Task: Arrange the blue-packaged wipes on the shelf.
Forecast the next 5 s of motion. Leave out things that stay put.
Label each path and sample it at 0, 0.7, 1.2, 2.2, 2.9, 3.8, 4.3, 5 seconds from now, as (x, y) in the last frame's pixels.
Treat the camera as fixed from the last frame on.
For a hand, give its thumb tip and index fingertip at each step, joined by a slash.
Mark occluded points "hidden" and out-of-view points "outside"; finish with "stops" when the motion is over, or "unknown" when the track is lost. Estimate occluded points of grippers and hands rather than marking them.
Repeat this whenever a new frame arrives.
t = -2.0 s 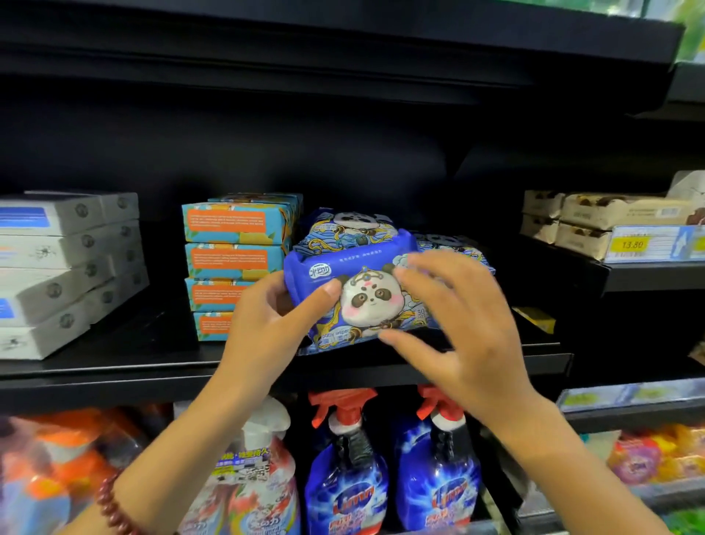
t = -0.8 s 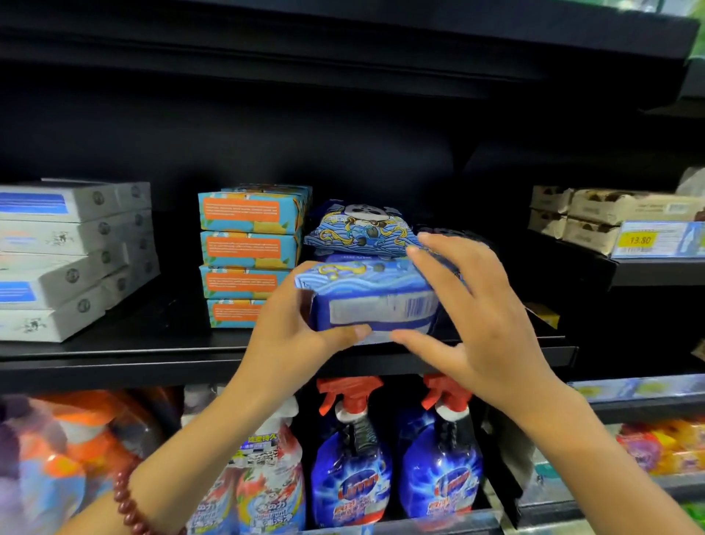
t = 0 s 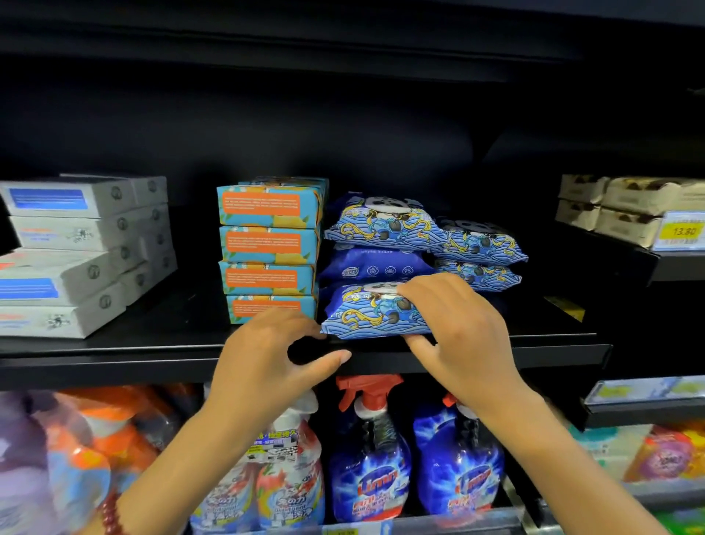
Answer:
blue panda wipes pack: (380, 309) (370, 303) (367, 294) (387, 302) stops
blue panda wipes pack: (476, 243) (476, 243) (476, 243) (466, 244) (450, 274) (426, 282) (430, 307) (419, 301)
left hand: (348, 348)/(323, 340) (346, 349)/(317, 341) (350, 352)/(327, 340) (418, 352)/(392, 339) (426, 287)/(414, 293) (399, 312)/(390, 263) (395, 285)/(414, 315) (404, 318)/(397, 268)
right hand: (418, 325)/(405, 294) (391, 331)/(398, 296) (385, 326)/(390, 290) (465, 260)/(478, 219) (486, 289)/(483, 253) (442, 307)/(466, 253) (471, 312)/(487, 291) (442, 313)/(443, 270)

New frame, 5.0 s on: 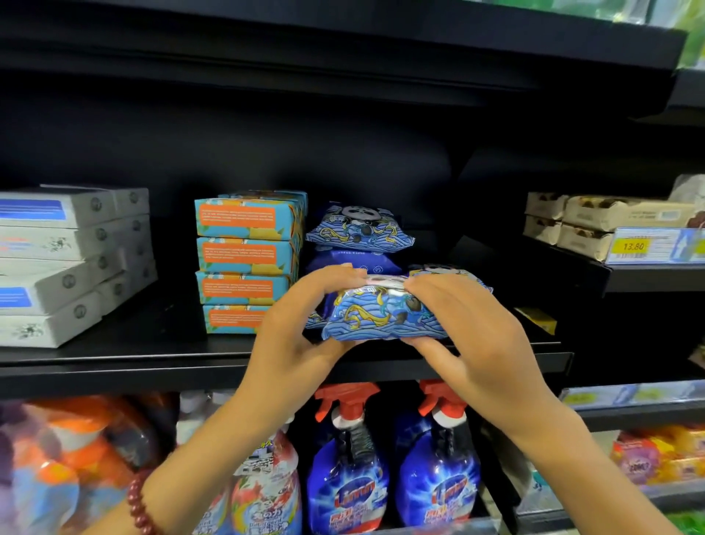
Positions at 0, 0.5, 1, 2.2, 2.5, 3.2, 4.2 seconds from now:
blue panda wipes pack: (386, 310) (359, 259) (353, 273) stops
blue panda wipes pack: (452, 275) (452, 275) (452, 275) (474, 313) (471, 320) (468, 338) (441, 322)
left hand: (372, 327)/(364, 279) (346, 346)/(329, 348) (347, 345)/(331, 347) (408, 358)/(389, 346) (407, 358)/(390, 347) (463, 348)/(429, 322) (421, 314)/(421, 340)
right hand: (408, 322)/(409, 280) (394, 278)/(387, 244) (368, 300)/(373, 265) (454, 336)/(464, 301) (450, 345)/(454, 280) (430, 375)/(472, 295) (467, 336)/(493, 320)

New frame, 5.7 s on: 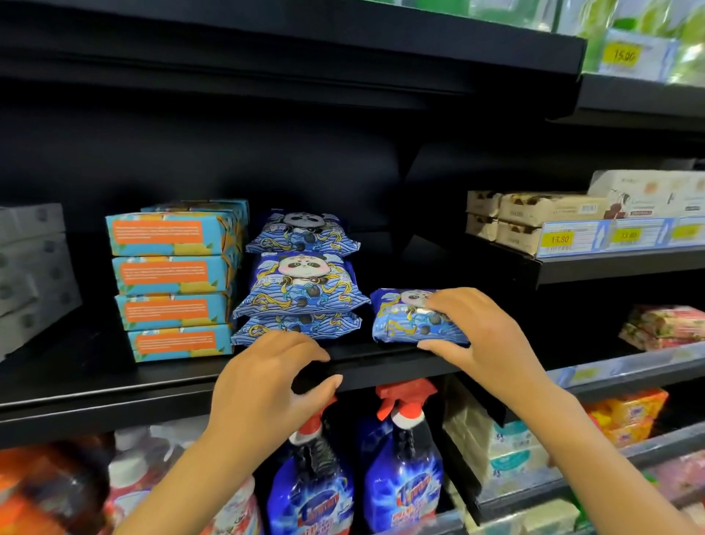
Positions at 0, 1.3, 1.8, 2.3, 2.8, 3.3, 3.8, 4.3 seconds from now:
blue panda wipes pack: (295, 327) (295, 327) (295, 327) (310, 309) (315, 318) (315, 324) (331, 293) (421, 223)
blue panda wipes pack: (301, 283) (296, 282) (301, 280) (422, 299) (439, 282) (400, 255) (405, 257) (410, 262)
blue panda wipes pack: (419, 315) (396, 299) stops
left hand: (338, 375)/(328, 361) (333, 376)/(327, 358) (335, 380)/(329, 362) (339, 328)/(321, 280) (343, 343)/(328, 299) (348, 363)/(309, 300) (362, 329)/(322, 261) (448, 249)/(412, 203)
right hand: (420, 342)/(428, 303) (278, 314)/(280, 235) (285, 313)/(284, 236) (404, 336)/(418, 270) (423, 317)/(436, 253) (383, 280)/(383, 228) (401, 267)/(407, 226) (398, 370)/(395, 319)

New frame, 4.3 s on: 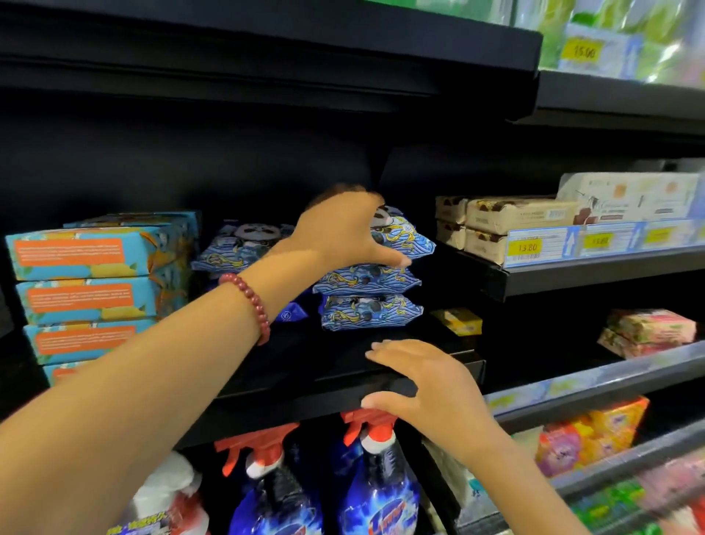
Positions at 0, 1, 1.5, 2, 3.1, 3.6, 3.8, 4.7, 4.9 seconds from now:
blue panda wipes pack: (380, 234) (371, 237) (366, 240) stops
blue panda wipes pack: (245, 247) (245, 247) (245, 247) (245, 247) (268, 276) (413, 340) (422, 341) (382, 330) (379, 337)
blue panda wipes pack: (260, 288) (260, 288) (260, 288) (260, 288) (260, 288) (260, 288) (273, 278) (269, 317) (268, 318)
left hand: (411, 261)/(375, 212) (377, 247)/(365, 215) (363, 250)/(353, 207) (249, 390)/(243, 365) (254, 407)/(247, 388) (292, 293)/(270, 229) (294, 302)/(257, 267) (296, 354)/(247, 293) (295, 357)/(246, 287)
right hand: (356, 397)/(355, 338) (354, 406)/(357, 350) (359, 406)/(359, 350) (226, 272)/(241, 214) (261, 331)/(269, 233) (399, 396)/(409, 303) (407, 398)/(414, 305) (373, 371)/(370, 289) (373, 371)/(363, 312)

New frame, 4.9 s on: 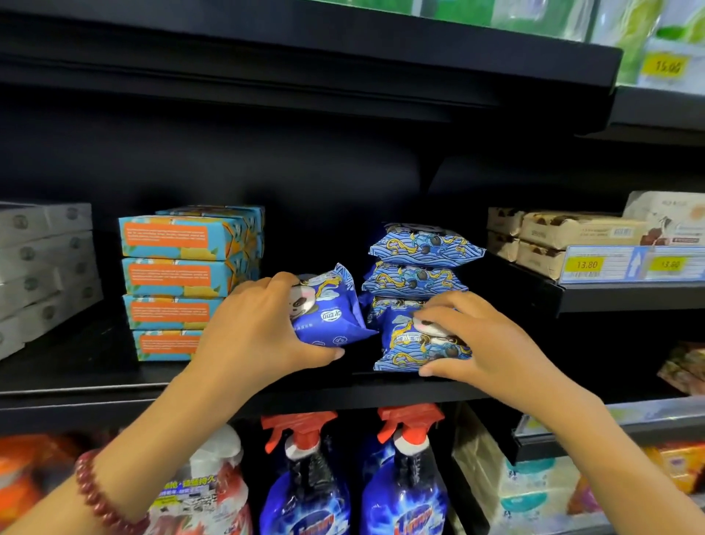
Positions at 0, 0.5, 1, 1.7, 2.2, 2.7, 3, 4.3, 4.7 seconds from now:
blue panda wipes pack: (426, 339) (413, 335) (407, 332) (422, 341) stops
blue panda wipes pack: (319, 310) (324, 308) (352, 292) (431, 295) (434, 295) (403, 305) stops
blue panda wipes pack: (315, 308) (315, 308) (315, 308) (315, 308) (315, 308) (315, 308) (296, 296) (298, 301) (323, 251)
left hand: (345, 348)/(303, 279) (351, 349)/(308, 284) (374, 336)/(339, 270) (448, 327)/(418, 274) (431, 307)/(416, 270) (296, 391)/(282, 360) (274, 399)/(267, 374) (275, 402)/(268, 380) (286, 396)/(279, 369)
right hand: (417, 371)/(410, 314) (411, 359)/(406, 313) (401, 352)/(407, 306) (461, 392)/(483, 358) (462, 400)/(484, 368) (308, 305)/(317, 274) (289, 314)/(302, 287) (272, 325)/(302, 276) (302, 284)/(328, 205)

